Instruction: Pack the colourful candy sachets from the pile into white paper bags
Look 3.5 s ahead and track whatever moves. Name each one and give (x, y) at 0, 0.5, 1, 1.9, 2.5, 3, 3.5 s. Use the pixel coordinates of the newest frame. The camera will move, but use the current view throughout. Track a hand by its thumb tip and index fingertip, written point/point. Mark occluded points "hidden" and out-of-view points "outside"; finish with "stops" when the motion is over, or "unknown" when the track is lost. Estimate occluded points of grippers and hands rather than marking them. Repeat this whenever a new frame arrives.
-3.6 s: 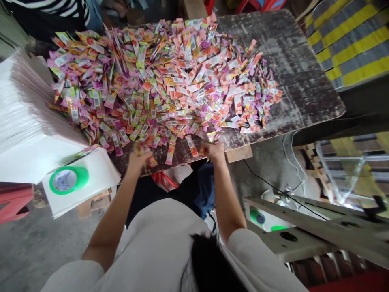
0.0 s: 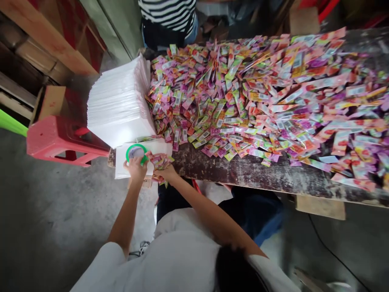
white paper bag: (146, 158) (192, 151) (200, 154) (195, 149) (196, 145) (198, 135) (218, 123)
bunch of colourful candy sachets: (160, 165) (213, 163) (252, 178) (226, 159) (223, 159) (222, 156) hidden
left hand: (146, 160)/(144, 159) (140, 158)/(137, 155) (218, 169)/(217, 161) (213, 161)/(215, 160) (221, 161)/(222, 162) (217, 163)/(222, 161) (220, 158)/(212, 150)
right hand: (153, 172)/(158, 168) (199, 169)/(202, 168) (247, 184)/(250, 176) (233, 168)/(230, 154) (228, 158)/(230, 155) (223, 160)/(227, 154) unknown

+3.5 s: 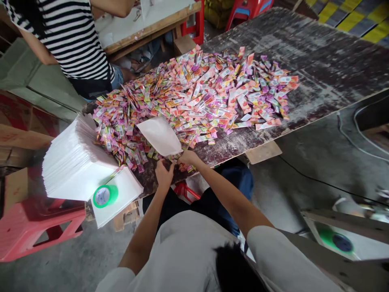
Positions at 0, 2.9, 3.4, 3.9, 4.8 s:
white paper bag: (160, 136) (169, 146) (169, 145) (164, 144) (159, 177)
bunch of colourful candy sachets: hidden (181, 172) (179, 168) (177, 163) (176, 168)
left hand: (173, 162)/(165, 159) (179, 170)/(178, 165) (180, 163)/(182, 163) (169, 155)/(176, 158) (182, 177)/(181, 188)

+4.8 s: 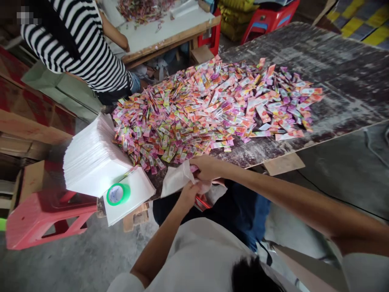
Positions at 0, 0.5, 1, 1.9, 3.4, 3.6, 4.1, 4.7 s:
white paper bag: (178, 178) (178, 178) (181, 167) (180, 154) (180, 151) (190, 166) (189, 164) (184, 166)
white adhesive backing strip: hidden hidden hidden hidden hidden hidden (197, 194) (245, 195)
left hand: (203, 181)/(200, 192) (196, 179)/(198, 188) (183, 172)/(181, 183) (169, 163)/(166, 181) (173, 167)/(176, 177) (195, 189)/(195, 195) (191, 184)/(190, 189) (172, 186)/(172, 175)
right hand: (198, 175)/(189, 171) (191, 174)/(184, 163) unknown

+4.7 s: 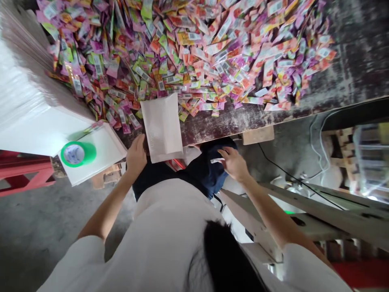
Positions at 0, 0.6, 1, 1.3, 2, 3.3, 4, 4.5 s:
white paper bag: (162, 128) (162, 122) (161, 123) (154, 128) hidden hidden hidden hidden
white adhesive backing strip: (217, 161) (222, 149) hidden hidden hidden hidden hidden hidden
left hand: (146, 151)/(147, 138) (155, 149)/(159, 148) (154, 136)/(148, 134) unknown
right hand: (220, 160)/(216, 152) (183, 144)/(179, 145) (176, 132)/(180, 130) (179, 128)/(173, 128) unknown

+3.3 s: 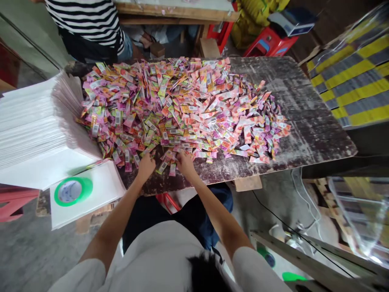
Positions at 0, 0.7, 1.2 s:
left hand: (152, 158)/(152, 156) (157, 156)/(157, 151) (156, 147)/(155, 148)
right hand: (178, 160)/(176, 158) (189, 155)/(191, 149) (191, 148)/(192, 145)

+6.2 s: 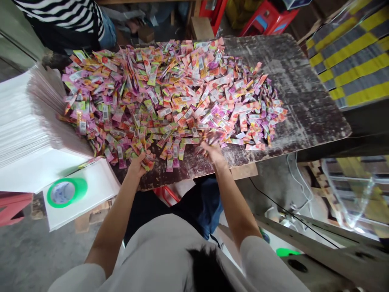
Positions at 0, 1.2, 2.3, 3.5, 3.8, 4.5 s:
green tape roll: (66, 191) (66, 191) (66, 191) (69, 195) (56, 201) (55, 196)
white paper bag: (81, 194) (81, 194) (81, 194) (73, 198) (79, 196) (132, 178)
bunch of colourful candy sachets: hidden (176, 146) (163, 171) (105, 180) (114, 179) (185, 169)
left hand: (150, 154)/(148, 153) (171, 152)/(167, 150) (163, 174)/(163, 173) (86, 195)/(83, 192) (77, 200)/(71, 197) (151, 177)/(150, 169)

